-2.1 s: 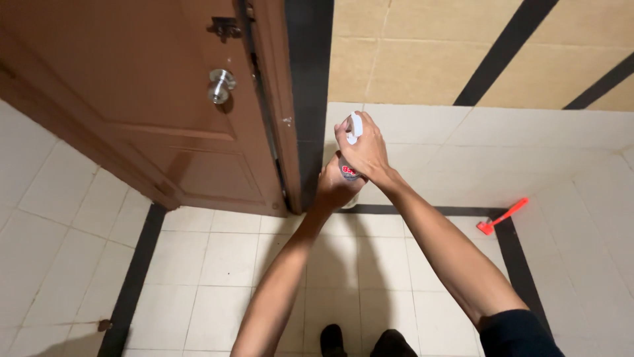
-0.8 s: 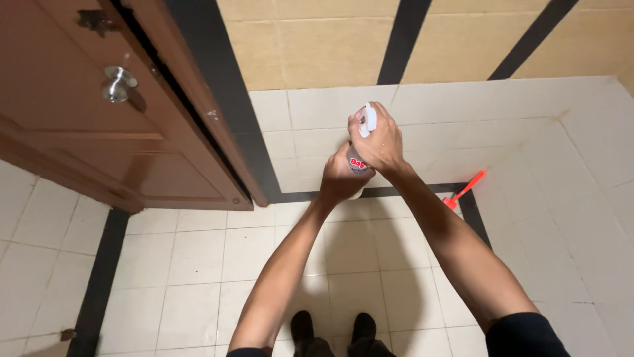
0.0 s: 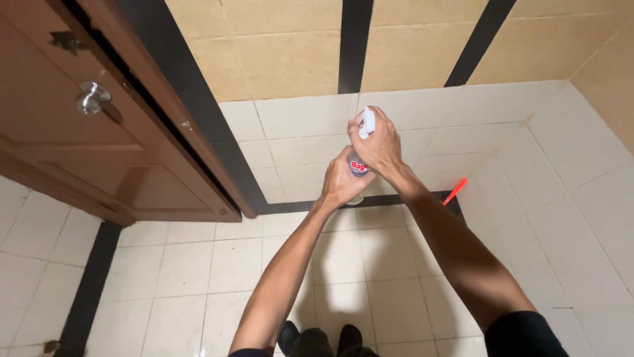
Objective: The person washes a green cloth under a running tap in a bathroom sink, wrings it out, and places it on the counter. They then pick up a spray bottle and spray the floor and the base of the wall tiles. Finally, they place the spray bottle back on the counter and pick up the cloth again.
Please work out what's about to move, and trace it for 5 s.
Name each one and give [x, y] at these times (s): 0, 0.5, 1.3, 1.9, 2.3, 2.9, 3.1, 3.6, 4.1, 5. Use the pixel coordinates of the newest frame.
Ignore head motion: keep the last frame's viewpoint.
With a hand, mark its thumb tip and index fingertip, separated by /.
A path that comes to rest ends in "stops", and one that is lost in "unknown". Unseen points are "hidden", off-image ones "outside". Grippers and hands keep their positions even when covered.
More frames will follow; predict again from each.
spray bottle with white trigger: [360, 163] [347, 171] [338, 189] [374, 172] [399, 164] [401, 168] [388, 166] [350, 165] [353, 163] [369, 161]
left hand: [374, 173]/[362, 155] [362, 183]/[351, 163] [354, 205]/[349, 185] [388, 185]/[381, 163] [410, 177]/[403, 159] [411, 179]/[405, 162] [398, 179]/[391, 162] [367, 172]/[355, 152] [365, 174]/[357, 156] [384, 175]/[374, 151]
right hand: [352, 122]/[363, 118] [343, 127]/[351, 140] [334, 146]/[345, 161] [370, 132]/[380, 145] [396, 130]/[406, 134] [401, 133]/[408, 148] [379, 133]/[389, 141] [339, 133]/[345, 140] [344, 131]/[349, 134] [368, 131]/[377, 130]

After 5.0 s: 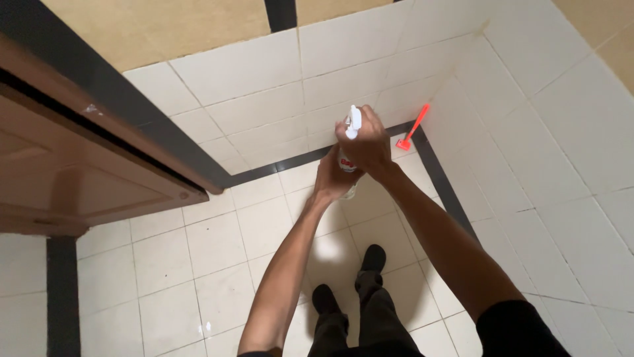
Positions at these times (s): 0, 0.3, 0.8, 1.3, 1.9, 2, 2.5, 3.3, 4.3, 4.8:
spray bottle with white trigger: [348, 158] [345, 163] [322, 165] [291, 174] [251, 176] [250, 171] [252, 166] [254, 157] [274, 166] [280, 172]
left hand: [367, 171]/[352, 142] [363, 173]/[350, 146] [341, 174]/[329, 153] [309, 183]/[293, 160] [273, 177]/[250, 155] [271, 177]/[250, 157] [269, 165]/[252, 150] [273, 158]/[258, 147] [292, 168]/[278, 149] [296, 176]/[284, 156]
right hand: [341, 124]/[352, 120] [337, 130]/[345, 124] [310, 134]/[321, 118] [276, 146]/[290, 125] [232, 147]/[244, 149] [230, 144]/[237, 143] [230, 140]/[247, 139] [233, 130]/[246, 133] [256, 136]/[270, 144] [264, 141]/[276, 147]

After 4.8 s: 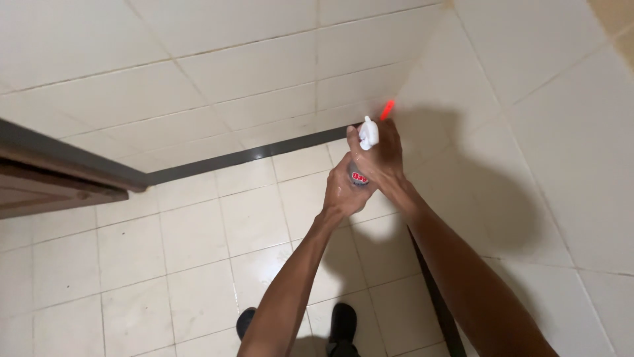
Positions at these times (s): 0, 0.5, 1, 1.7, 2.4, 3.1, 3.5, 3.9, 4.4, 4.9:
spray bottle with white trigger: [361, 172] [346, 181] [338, 177] [293, 190] [225, 170] outside outside outside outside outside
left hand: [381, 181]/[368, 153] [367, 192]/[355, 165] [358, 187]/[345, 161] [317, 197]/[301, 170] [254, 176]/[235, 149] outside outside outside outside outside
right hand: [349, 131]/[360, 140] [335, 140]/[345, 142] [327, 136]/[339, 140] [274, 151]/[289, 151] [193, 135]/[209, 128] outside outside outside outside outside

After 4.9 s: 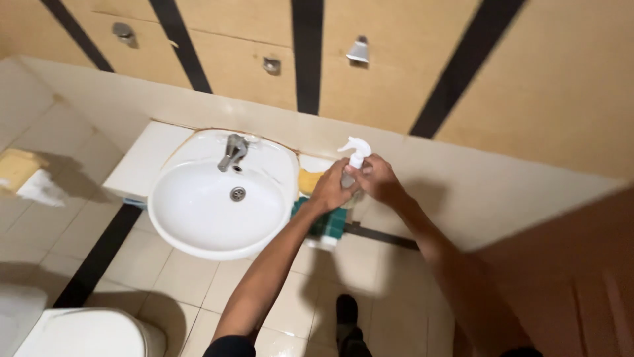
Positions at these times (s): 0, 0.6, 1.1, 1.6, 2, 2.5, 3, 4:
spray bottle with white trigger: [351, 177] [342, 128] [329, 133] [330, 136] stops
left hand: [359, 182]/[349, 158] [349, 133]/[341, 119] [332, 140]/[328, 133] [334, 143]/[331, 134] stops
right hand: [348, 170]/[354, 164] [340, 125]/[337, 120] [327, 123]/[327, 115] [327, 129]/[327, 117] [326, 133]/[326, 120] [328, 133]/[325, 120] [329, 135]/[327, 122] [331, 138]/[329, 127]

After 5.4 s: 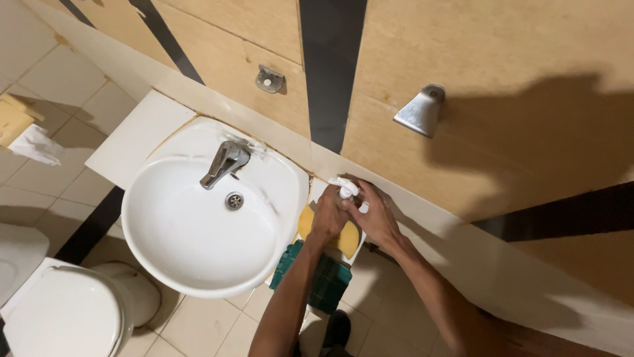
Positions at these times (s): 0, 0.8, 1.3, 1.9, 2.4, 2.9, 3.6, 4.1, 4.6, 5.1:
left hand: [348, 200]/[344, 185] [346, 213]/[339, 185] [349, 198]/[343, 187] [344, 216]/[336, 190] [330, 231]/[317, 202] [313, 268]/[299, 235] [311, 294]/[301, 260] [303, 314]/[287, 284] [283, 329]/[275, 296] [282, 322]/[293, 280]
right hand: [344, 203]/[351, 176] [348, 204]/[361, 180] [353, 193]/[351, 179] [349, 226]/[373, 184] [341, 244]/[367, 200] [325, 287]/[356, 243] [342, 306]/[369, 268] [339, 319]/[363, 275] [307, 328]/[325, 293] [290, 323]/[316, 286]

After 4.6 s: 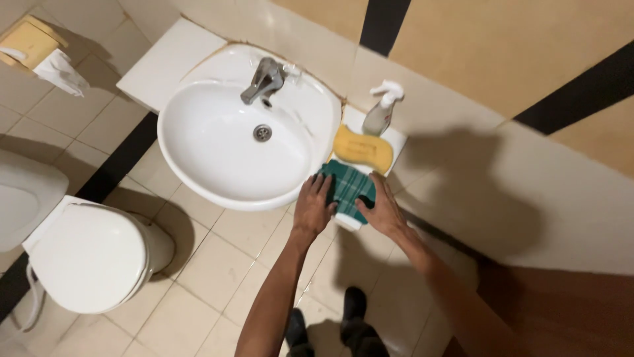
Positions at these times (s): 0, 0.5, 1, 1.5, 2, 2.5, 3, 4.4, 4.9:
left hand: [334, 206]/[327, 177] [327, 212]/[337, 174] [333, 201]/[336, 175] [334, 203]/[338, 171] [337, 206]/[338, 174] [337, 204]/[338, 174] [338, 204]/[339, 174] [331, 189]/[336, 171] [332, 186]/[337, 167]
right hand: [357, 202]/[373, 173] [335, 211]/[359, 179] [335, 207]/[358, 180] [336, 208]/[357, 183] [338, 208]/[359, 185] [337, 207]/[358, 184] [340, 207]/[357, 185] [347, 206]/[359, 179] [346, 200]/[357, 176]

